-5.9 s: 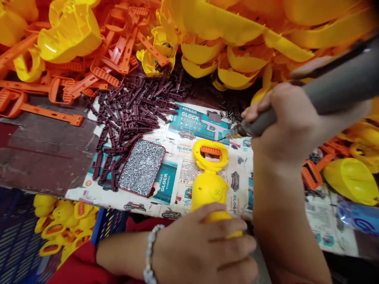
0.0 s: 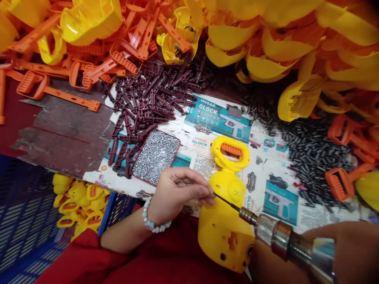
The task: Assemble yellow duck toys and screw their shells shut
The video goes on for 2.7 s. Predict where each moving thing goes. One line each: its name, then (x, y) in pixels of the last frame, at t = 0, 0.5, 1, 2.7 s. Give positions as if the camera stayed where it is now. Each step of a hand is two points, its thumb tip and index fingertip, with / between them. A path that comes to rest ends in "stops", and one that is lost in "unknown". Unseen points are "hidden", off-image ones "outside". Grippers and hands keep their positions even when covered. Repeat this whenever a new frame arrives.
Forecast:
assembled yellow duck toy: (226, 207) (226, 207) (225, 194) (211, 168)
left hand: (214, 190)/(206, 187) (217, 196)/(210, 194) outside/(257, 272) (209, 247)/(220, 263)

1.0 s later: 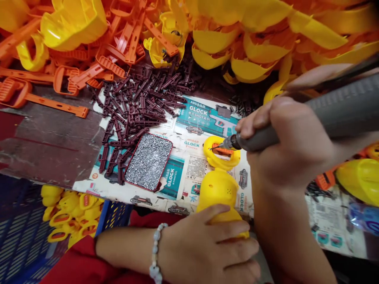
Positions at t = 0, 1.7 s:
assembled yellow duck toy: (219, 193) (202, 170)
left hand: outside/(252, 268) (204, 248)/(215, 264)
right hand: (285, 102)/(326, 71) (259, 255)/(256, 261)

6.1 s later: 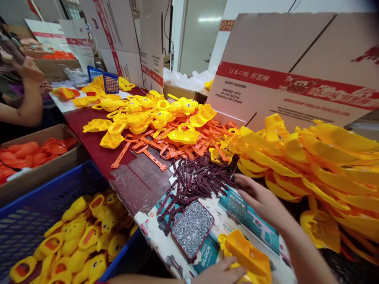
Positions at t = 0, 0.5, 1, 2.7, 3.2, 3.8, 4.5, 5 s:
yellow duck shell half: (253, 267) (243, 268) (243, 278) (246, 273) (241, 283) (243, 278) (241, 281) (249, 275)
maroon plastic bar: hidden hidden (250, 211) (252, 256) (244, 249) (243, 249) (243, 251) (249, 254)
maroon plastic bar: hidden hidden hidden hidden (229, 196) (259, 230) (264, 259) (266, 268)
right hand: (237, 194)/(231, 186) (230, 187)/(229, 180) (247, 217)/(248, 215) (220, 195)/(223, 184) (236, 205)/(230, 199) (272, 231)/(268, 229) (275, 268)/(268, 263) (266, 275)/(259, 268)

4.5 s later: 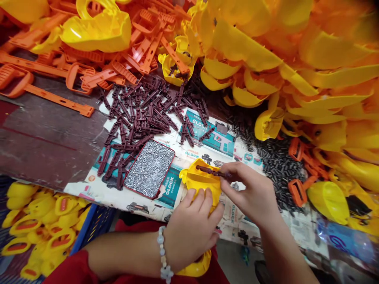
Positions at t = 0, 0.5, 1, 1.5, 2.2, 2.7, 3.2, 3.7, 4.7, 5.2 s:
yellow duck shell half: (200, 193) (206, 188) (204, 212) (204, 212) (206, 217) (208, 222) (205, 229) (205, 231) (209, 222) (208, 222)
orange pull lever: outside outside outside (210, 239) (219, 210) (213, 228) (203, 235) (198, 235) (209, 233) (211, 229)
maroon plastic bar: (220, 174) (221, 176) (217, 175) (217, 175) (216, 171) (214, 177) (211, 191) (212, 191) (209, 179) (210, 179)
small dark spring: hidden hidden hidden hidden hidden hidden hidden hidden (246, 176) (209, 201)
left hand: (220, 232)/(220, 204) (226, 223)/(216, 203) outside (199, 234)/(211, 237) (197, 185)/(210, 164) (214, 180)/(207, 172) (212, 192)/(211, 185) (212, 193)/(210, 187) (206, 183)/(202, 177) (204, 183)/(200, 176)
right hand: (230, 178)/(224, 176) (221, 182)/(215, 178) unknown

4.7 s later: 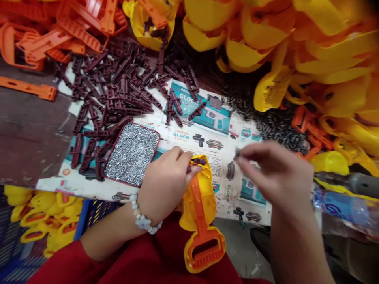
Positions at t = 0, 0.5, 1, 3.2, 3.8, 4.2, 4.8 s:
yellow duck shell half: (197, 207) (196, 206) (198, 190) (198, 177) (202, 165) (202, 158) (206, 163)
orange pull lever: (200, 215) (199, 211) (203, 211) (192, 180) (194, 166) (197, 168) (190, 201)
maroon plastic bar: hidden hidden hidden (256, 165) (252, 154) (247, 141) (248, 154)
maroon plastic bar: (199, 162) (200, 161) (201, 168) (248, 178) (245, 167) (242, 155) (238, 161)
small dark spring: (237, 155) (195, 185) (190, 177) hidden hidden hidden hidden
left hand: (193, 167)/(190, 160) (191, 167)/(187, 160) (185, 179)/(188, 169) (167, 186)/(165, 175) (151, 167)/(159, 150) (159, 190)/(168, 165) (174, 208)/(187, 197)
right hand: (235, 153)/(237, 153) (203, 185)/(198, 189) (198, 178)/(196, 181) unknown

